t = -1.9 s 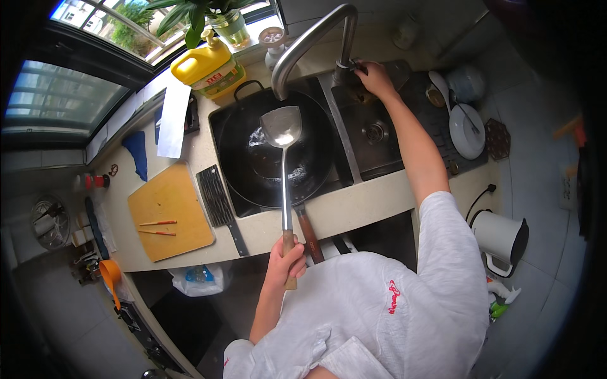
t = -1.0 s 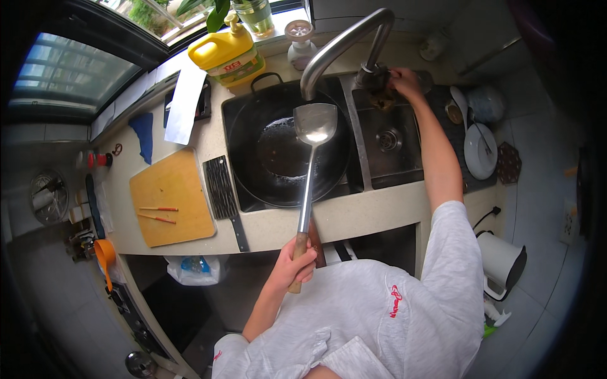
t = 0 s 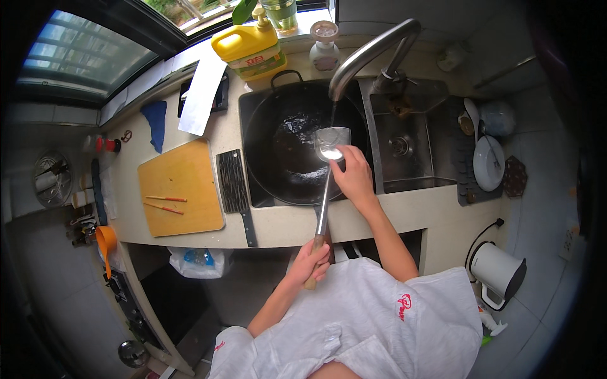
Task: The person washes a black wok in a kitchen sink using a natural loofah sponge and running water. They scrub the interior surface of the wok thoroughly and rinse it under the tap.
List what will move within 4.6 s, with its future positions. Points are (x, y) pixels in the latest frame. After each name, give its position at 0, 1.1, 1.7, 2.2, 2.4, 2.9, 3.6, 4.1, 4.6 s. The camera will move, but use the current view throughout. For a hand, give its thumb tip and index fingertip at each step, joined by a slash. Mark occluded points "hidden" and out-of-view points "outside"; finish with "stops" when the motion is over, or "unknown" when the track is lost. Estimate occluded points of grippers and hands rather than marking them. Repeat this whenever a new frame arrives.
metal spatula with wooden handle: (325, 195) (321, 198) (323, 200) (326, 200) (327, 200) (329, 203) (314, 190) (309, 190) (293, 196)
left hand: (328, 246)/(323, 250) (331, 258)/(323, 259) (333, 263)/(327, 262) (333, 263)/(329, 261) (332, 264)/(328, 262) (335, 266)/(330, 265) (319, 249)/(315, 247) (309, 251)/(302, 249) (297, 249)/(300, 262)
right hand: (333, 160)/(339, 148) (324, 126)/(324, 130) (320, 127)/(327, 127) (319, 128)/(329, 129) (318, 126)/(329, 128) (328, 126)/(329, 127) (358, 150)/(355, 153) (298, 203)/(296, 208) (390, 114)/(417, 106)

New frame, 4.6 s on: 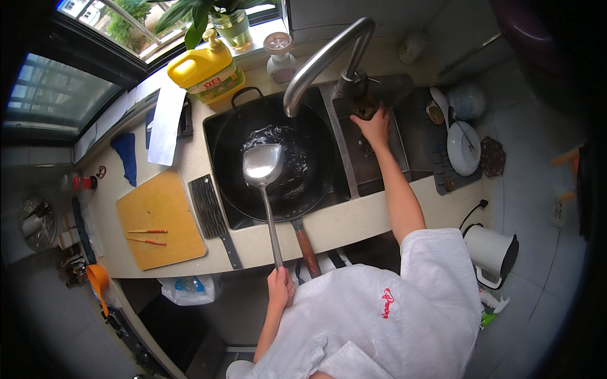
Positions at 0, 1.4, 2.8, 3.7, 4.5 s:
metal spatula with wooden handle: (268, 213) (265, 220) (285, 222) (285, 223) (277, 226)
brown loofah sponge: (365, 107) (288, 139) (278, 137) (278, 145) (260, 177)
left hand: (281, 265)/(286, 277) (274, 267)/(275, 272) (296, 270)/(303, 281) (297, 269)/(304, 279) (288, 268)/(296, 278)
right hand: (355, 116)/(381, 103) (283, 139)/(290, 129) (273, 148)/(273, 139) (275, 158)/(275, 152) (272, 182)/(262, 174)

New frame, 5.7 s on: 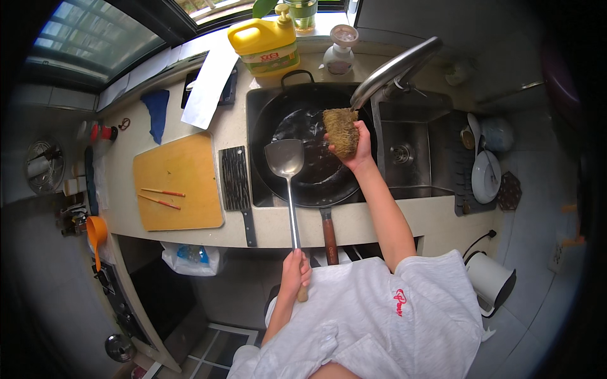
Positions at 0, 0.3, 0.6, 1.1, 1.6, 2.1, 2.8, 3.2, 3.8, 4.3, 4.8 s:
metal spatula with wooden handle: (291, 208) (298, 206) (310, 204) (303, 212) (294, 196) (287, 192) (298, 199) (308, 205) (306, 213) (299, 209) (294, 208)
brown loofah sponge: (340, 132) (320, 138) (285, 144) (323, 165) (346, 132) (339, 128) (330, 129) (320, 138) (304, 184) (315, 166) (342, 129)
left hand: (296, 248)/(304, 258) (301, 248)/(309, 260) (312, 251)/(319, 264) (304, 253)/(311, 265) (298, 243)/(305, 255) (300, 245)/(292, 250) (294, 253)/(288, 250) (303, 252)/(298, 261) (302, 254)/(296, 262) (294, 255)/(295, 264) (293, 252)/(294, 261)
right hand: (354, 120)/(333, 116) (312, 132)/(319, 122) (292, 148)/(289, 139) (331, 168)/(322, 166) (359, 116)/(340, 114) (356, 110)/(336, 107) (325, 121)/(329, 110) (320, 141)/(319, 133) (310, 191)/(304, 186) (311, 171)/(310, 161) (352, 111)/(333, 112)

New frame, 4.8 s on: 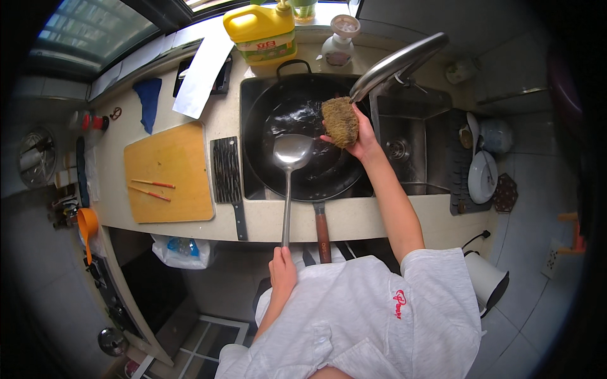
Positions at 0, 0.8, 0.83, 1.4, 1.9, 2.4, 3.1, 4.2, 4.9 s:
metal spatula with wooden handle: (287, 201) (286, 202) (287, 202) (303, 198) (301, 175) (284, 175) (275, 150) (279, 171) (299, 185)
brown loofah sponge: (340, 121) (291, 161) (291, 161) (314, 117) (324, 113) (297, 138) (405, 117) (425, 110) (390, 145)
left hand: (285, 246)/(285, 256) (288, 246)/(287, 256) (289, 246)/(288, 256) (292, 245)/(291, 255) (285, 218)/(277, 228) (273, 215)/(267, 225) (267, 197)/(271, 214) (269, 218)/(275, 236) (288, 222)/(289, 238)
right hand: (351, 103)/(331, 104) (290, 176)/(290, 167) (292, 168)/(292, 160) (311, 113)/(313, 110) (319, 115)/(321, 107) (297, 150)/(295, 141) (415, 100)/(423, 99) (428, 89)/(435, 88) (397, 118)/(388, 118)

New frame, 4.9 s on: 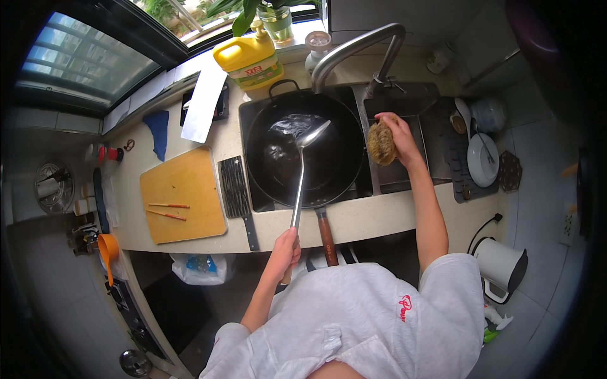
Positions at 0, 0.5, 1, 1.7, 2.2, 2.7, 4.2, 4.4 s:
metal spatula with wooden handle: (300, 191) (304, 189) (366, 199) (465, 173) (466, 165) (460, 164) (468, 155) (468, 155)
brown loofah sponge: (381, 143) (390, 173) (413, 186) (447, 225) (447, 236) (444, 258) (420, 206) (372, 185)
left hand: (293, 227)/(297, 243) (304, 234)/(300, 245) (339, 246)/(330, 254) (447, 207)/(440, 205) (456, 196)/(447, 195) (460, 186)/(453, 188) (374, 223)/(359, 229) (328, 242)/(318, 250)
right hand: (383, 116)/(375, 118) (404, 150)/(399, 146) (431, 171)/(427, 168) (455, 204)/(451, 202) (454, 217)/(452, 216) (452, 242)/(451, 240) (432, 206)/(433, 176) (369, 182)/(374, 152)

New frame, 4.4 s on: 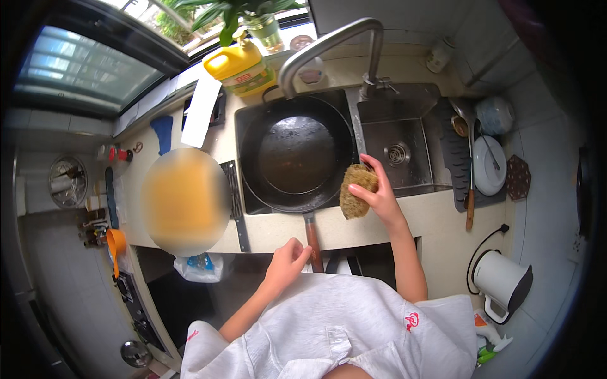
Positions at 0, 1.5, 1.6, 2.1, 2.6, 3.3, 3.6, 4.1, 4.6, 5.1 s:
brown loofah sponge: (358, 190) (313, 127) (302, 123) (255, 143) (293, 195) (310, 114) (316, 132) (310, 146) stops
black wok with wooden handle: (297, 153) (298, 155) (297, 155) (296, 153) (289, 152) (283, 154) (281, 154) (277, 154) (277, 156) (260, 163)
left hand: (312, 248)/(302, 254) (333, 254)/(327, 259) (332, 257)/(327, 260) (333, 258)/(328, 258) (332, 256)/(327, 258) (335, 258)/(331, 258) (336, 257)/(331, 258) (335, 255)/(332, 255) (334, 251)/(329, 251) (311, 248)/(290, 240)
right hand: (352, 188)/(362, 156) (321, 142)/(314, 119) (307, 137)/(305, 115) (255, 149)/(256, 144) (304, 206)/(303, 205) (326, 115)/(316, 113) (333, 137)/(333, 134) (293, 224)/(311, 222) (299, 157)/(288, 187) (386, 257)/(361, 262)

